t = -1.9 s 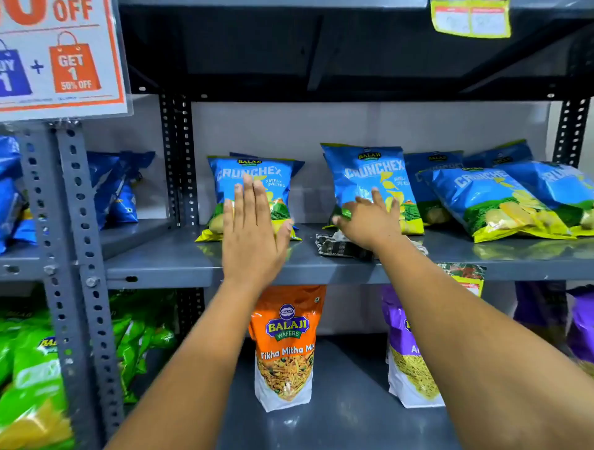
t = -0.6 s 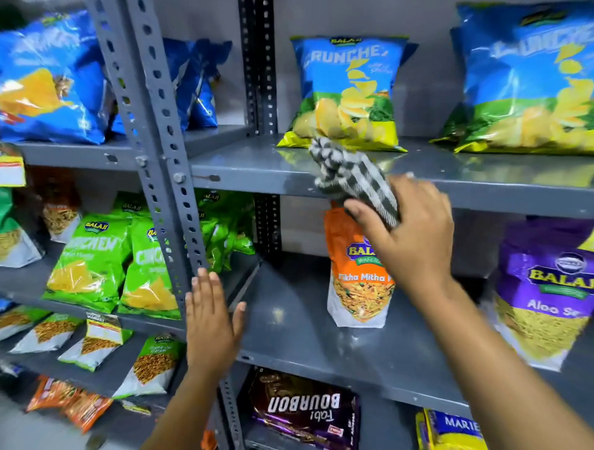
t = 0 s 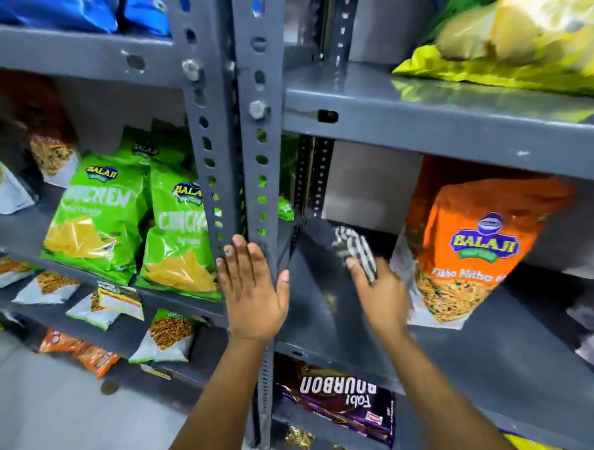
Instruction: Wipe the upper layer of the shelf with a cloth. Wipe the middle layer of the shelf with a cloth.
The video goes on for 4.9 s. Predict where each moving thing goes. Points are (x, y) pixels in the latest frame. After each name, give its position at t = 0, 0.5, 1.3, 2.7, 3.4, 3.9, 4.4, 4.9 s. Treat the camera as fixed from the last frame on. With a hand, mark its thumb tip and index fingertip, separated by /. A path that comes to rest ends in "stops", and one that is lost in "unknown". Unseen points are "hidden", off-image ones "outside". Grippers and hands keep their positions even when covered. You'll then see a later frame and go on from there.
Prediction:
black-and-white checked cloth: (356, 252) (335, 253) (330, 254) (313, 313) (361, 334) (449, 373) (498, 383) (489, 279)
left hand: (281, 264)/(243, 235) (287, 266)/(245, 243) (283, 278)/(245, 256) (279, 284)/(243, 251) (322, 339)/(313, 299) (352, 334)/(333, 304) (412, 327)/(388, 304) (408, 326)/(386, 301)
right hand: (352, 259)/(368, 268) (338, 264)/(342, 251) (327, 251)/(321, 253) (300, 315)/(304, 288) (345, 346)/(353, 318) (432, 377)/(441, 349) (489, 396)/(483, 362) (482, 286)/(477, 275)

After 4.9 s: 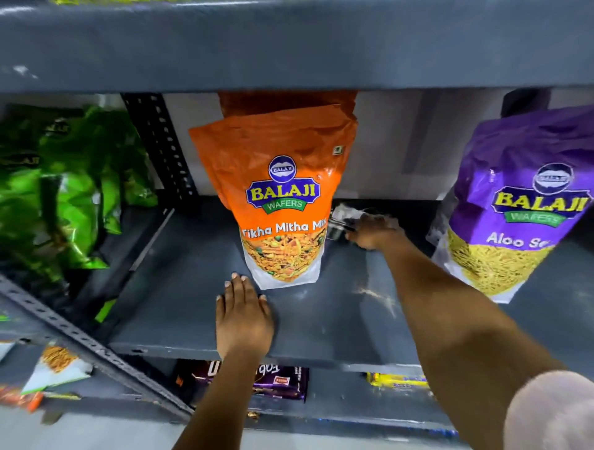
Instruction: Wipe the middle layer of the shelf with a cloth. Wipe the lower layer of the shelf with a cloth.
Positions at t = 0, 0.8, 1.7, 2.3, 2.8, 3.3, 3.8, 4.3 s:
black-and-white checked cloth: (355, 224) (362, 242) (370, 320) (453, 356) (378, 306) (376, 327) outside outside
left hand: (259, 293)/(240, 272) (258, 294)/(240, 273) (259, 296)/(240, 274) (258, 296)/(239, 275) (258, 295)/(239, 274) (256, 302)/(232, 282) (431, 316)/(408, 283) (434, 305)/(410, 279)
right hand: (347, 232)/(348, 222) (350, 252)/(348, 234) (364, 312)/(380, 292) (444, 362)/(440, 334) (360, 316)/(355, 292) (352, 338)/(353, 309) (591, 372)/(570, 340) outside

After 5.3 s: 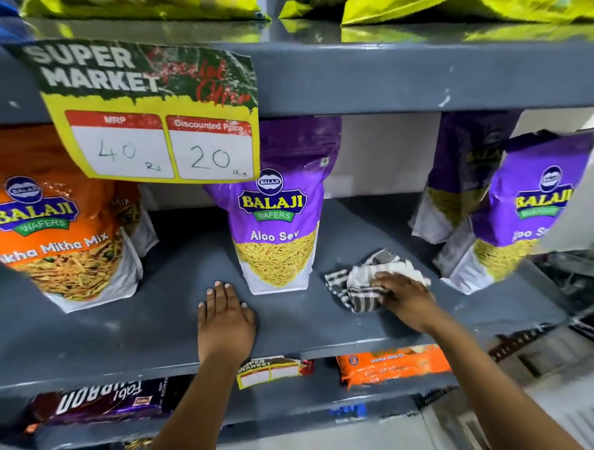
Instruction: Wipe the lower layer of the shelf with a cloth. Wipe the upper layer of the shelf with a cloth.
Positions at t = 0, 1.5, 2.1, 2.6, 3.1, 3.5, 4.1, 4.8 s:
black-and-white checked cloth: (371, 282) (419, 295) (437, 307) (456, 307) (396, 321) (241, 336) (90, 357) hidden
left hand: (239, 300)/(223, 279) (239, 300)/(225, 279) (240, 301)/(224, 281) (236, 309)/(224, 287) (176, 348)/(173, 319) (9, 390)/(12, 358) outside outside
right hand: (378, 297)/(369, 282) (421, 304)/(426, 290) (451, 325)/(453, 309) (462, 317)/(444, 307) (401, 331)/(387, 323) (239, 342)/(229, 336) (82, 381)/(71, 353) unknown

